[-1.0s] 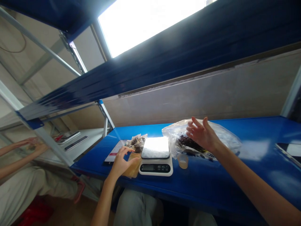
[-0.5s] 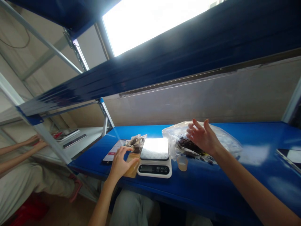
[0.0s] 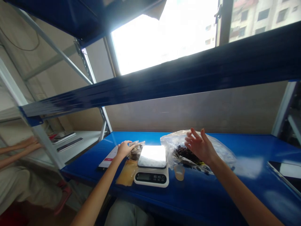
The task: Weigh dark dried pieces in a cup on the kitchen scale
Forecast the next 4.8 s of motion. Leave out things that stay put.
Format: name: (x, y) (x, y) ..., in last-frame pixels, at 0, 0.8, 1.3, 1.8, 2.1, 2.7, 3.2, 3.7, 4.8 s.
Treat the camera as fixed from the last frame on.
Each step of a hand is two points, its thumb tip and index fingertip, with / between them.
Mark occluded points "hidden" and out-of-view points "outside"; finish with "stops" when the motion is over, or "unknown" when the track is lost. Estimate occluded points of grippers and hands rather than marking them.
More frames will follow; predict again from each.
small clear zip bag with red seal: (137, 148) (153, 136) (182, 139) (203, 136) (205, 135) (195, 136) (194, 135) (192, 137) (187, 135)
left hand: (135, 144)/(133, 143) (151, 134)/(153, 134) (173, 130)/(180, 133) (212, 137)/(208, 129) (201, 131)/(199, 133) (197, 130)/(200, 136) (191, 131)/(196, 135) (190, 132)/(195, 136) (187, 129)/(190, 131)
right hand: (202, 129)/(192, 130) (192, 132)/(188, 130) (191, 132)/(190, 129) (204, 128)/(200, 131) (205, 128)/(203, 130) (198, 131)/(196, 131) (195, 133)/(193, 130) (193, 134)/(190, 133) (191, 133)/(190, 133)

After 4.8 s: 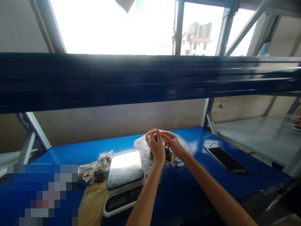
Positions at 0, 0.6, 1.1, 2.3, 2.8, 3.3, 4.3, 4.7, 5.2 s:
small clear zip bag with red seal: (157, 136) (158, 135) (159, 134) (159, 137) (160, 137) (160, 138) (162, 136) (165, 133) (163, 131)
left hand: (157, 131)/(159, 132) (155, 130)/(160, 131) (159, 132)/(161, 131) (159, 133)/(160, 135) (160, 134)/(162, 135) (160, 135)/(162, 138) (157, 134)/(161, 135) (161, 135)/(164, 139) (154, 132)/(156, 129)
right hand: (161, 134)/(159, 133) (160, 136)/(159, 134) (163, 132)/(161, 130) (162, 133)/(162, 134) (164, 131)/(162, 131) (161, 135)/(160, 135) (166, 129)/(162, 132) (169, 127)/(169, 127) (167, 129)/(167, 127)

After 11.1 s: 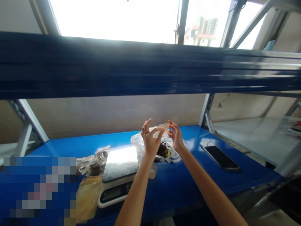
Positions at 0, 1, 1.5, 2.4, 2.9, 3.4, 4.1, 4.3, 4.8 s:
left hand: (162, 130)/(163, 129) (154, 126)/(156, 127) (155, 127)/(157, 129) (158, 126)/(157, 128) (156, 127)/(158, 129) (159, 127)/(159, 128) (159, 127)/(159, 128) (159, 128)/(158, 128) (158, 129)/(157, 131)
right hand: (171, 123)/(168, 122) (163, 127)/(161, 129) (163, 127)/(163, 128) (163, 128)/(163, 128) (161, 128)/(158, 129) (161, 128)/(161, 129) (161, 128)/(160, 130) (161, 129)/(159, 129) (161, 129)/(163, 133)

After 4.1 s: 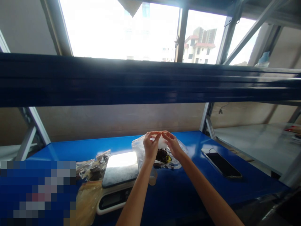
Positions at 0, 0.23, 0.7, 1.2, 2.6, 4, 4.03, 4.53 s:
small clear zip bag with red seal: (159, 139) (159, 139) (159, 140) (160, 139) (138, 159) (55, 182) (54, 184) (51, 189)
left hand: (160, 132)/(160, 133) (160, 133)/(159, 133) (158, 134)/(158, 136) (160, 132)/(160, 133) (140, 153)/(135, 141) (70, 188)/(65, 178) (67, 189)/(64, 179) (88, 190)/(89, 173)

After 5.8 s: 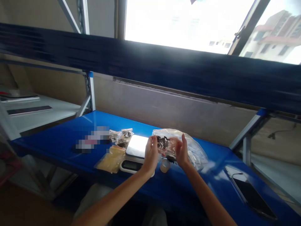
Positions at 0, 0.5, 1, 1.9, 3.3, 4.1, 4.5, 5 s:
small clear zip bag of dark dried pieces: (166, 145) (172, 140) (169, 144) (168, 152) (172, 154) (171, 155) stops
left hand: (157, 134)/(160, 140) (174, 135)/(172, 127) (173, 145)/(173, 150) (172, 144)/(168, 150) (173, 143)/(171, 155) (173, 143)/(171, 156) (172, 142)/(169, 154) (172, 142)/(172, 153)
right hand: (182, 134)/(169, 142) (178, 136)/(173, 135) (174, 138)/(170, 137) (172, 147)/(169, 140) (172, 148)/(169, 147) (172, 151)/(171, 156) (171, 150)/(168, 156) (172, 152)/(168, 153)

